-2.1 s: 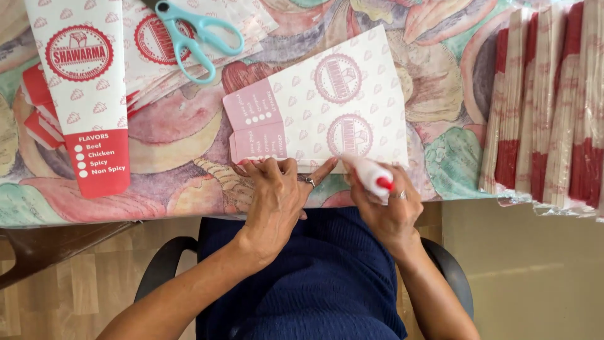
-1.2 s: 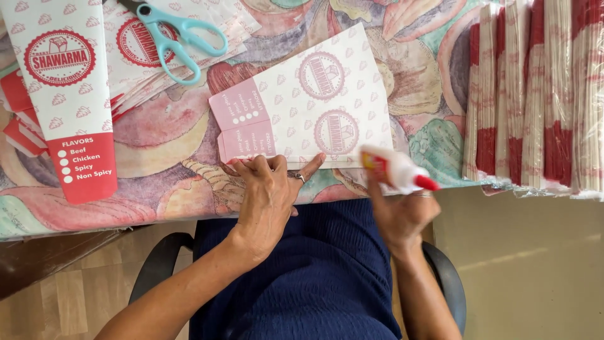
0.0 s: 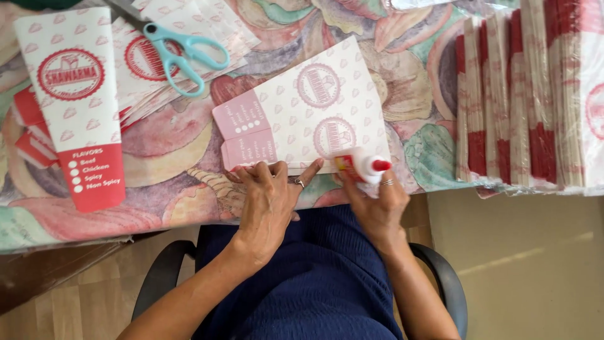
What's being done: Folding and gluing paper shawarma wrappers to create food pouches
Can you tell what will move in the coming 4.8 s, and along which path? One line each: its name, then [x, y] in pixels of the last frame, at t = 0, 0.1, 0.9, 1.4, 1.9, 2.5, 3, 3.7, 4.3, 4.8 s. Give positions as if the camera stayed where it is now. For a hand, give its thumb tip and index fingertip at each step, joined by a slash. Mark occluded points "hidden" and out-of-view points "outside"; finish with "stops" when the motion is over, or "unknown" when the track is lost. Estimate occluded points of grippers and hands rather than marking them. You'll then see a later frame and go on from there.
white glue bottle with red cap: [359, 168] [374, 169] [296, 168] [273, 165] [267, 169] [204, 165] [180, 146] [170, 143] stops
red and white shawarma paper wrapper: [306, 115] [305, 116] [300, 125] [295, 128] [304, 125] [303, 124] [303, 122] [302, 123] [300, 116] [301, 113]
left hand: [294, 219]/[319, 159] [294, 222]/[309, 160] [292, 216]/[261, 158] [290, 183]/[253, 147] [272, 164]/[255, 145] [224, 161]/[198, 142] [209, 142]/[174, 124] [293, 194]/[286, 177] [295, 193]/[285, 171] [297, 183]/[276, 152]
right hand: [344, 174]/[369, 170] [356, 173]/[382, 169] [286, 175]/[304, 169] [279, 177]/[286, 177] [296, 174]/[293, 174] [294, 173]/[293, 172] [294, 173]/[290, 169] [296, 166]/[299, 171] [288, 160]/[300, 167] [290, 119]/[293, 123]

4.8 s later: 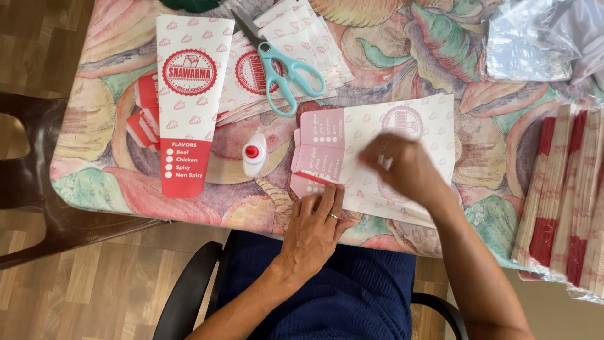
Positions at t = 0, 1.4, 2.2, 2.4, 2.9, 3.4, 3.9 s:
red and white shawarma paper wrapper: [377, 156] [381, 180] stops
left hand: [354, 220]/[343, 185] [352, 218]/[342, 189] [325, 182]/[321, 184] [326, 182]/[321, 184] [327, 186]/[326, 184] [338, 191]/[335, 186] [354, 204]/[351, 186]
right hand: [364, 158]/[365, 163] [366, 192]/[368, 197] [383, 200]/[381, 204] [411, 211]/[408, 214] [416, 217]/[413, 214] [425, 217]/[422, 218] [424, 219]/[421, 218]

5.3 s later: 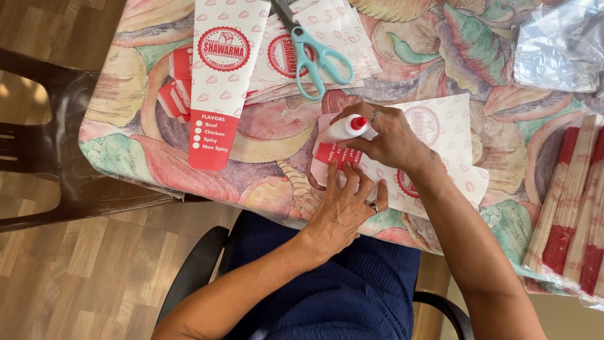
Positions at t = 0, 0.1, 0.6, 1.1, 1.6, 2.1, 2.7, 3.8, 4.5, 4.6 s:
white glue bottle with red cap: [343, 129] [351, 132] [445, 149] [487, 151] [373, 133] [532, 159] [544, 168] [540, 163] [378, 133] [438, 150]
left hand: [350, 228]/[382, 186] [350, 230]/[381, 187] [358, 205]/[379, 187] [362, 211]/[387, 183] [359, 234]/[382, 198] [360, 232]/[389, 182] [373, 184]/[383, 180] [398, 238]/[406, 191] stops
right hand: [342, 149]/[346, 125] [346, 150]/[355, 127] [421, 155]/[446, 143] [457, 154]/[488, 144] [362, 145]/[382, 138] [487, 163]/[525, 174] [443, 211]/[441, 211] [504, 166]/[532, 162] [370, 146]/[381, 130] [421, 161]/[436, 149]

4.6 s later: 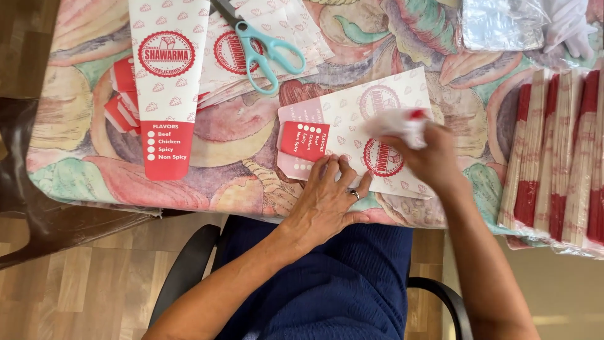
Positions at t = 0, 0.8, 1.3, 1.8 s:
white glue bottle with red cap: [396, 127] [426, 121] [296, 117] [479, 129]
left hand: [370, 218]/[369, 176] [371, 218]/[370, 176] [372, 223]/[359, 194] [353, 175]/[364, 172]
right hand: [384, 140]/[396, 126] [404, 140]/[419, 132] [295, 135]/[304, 120] [455, 139]/[475, 141]

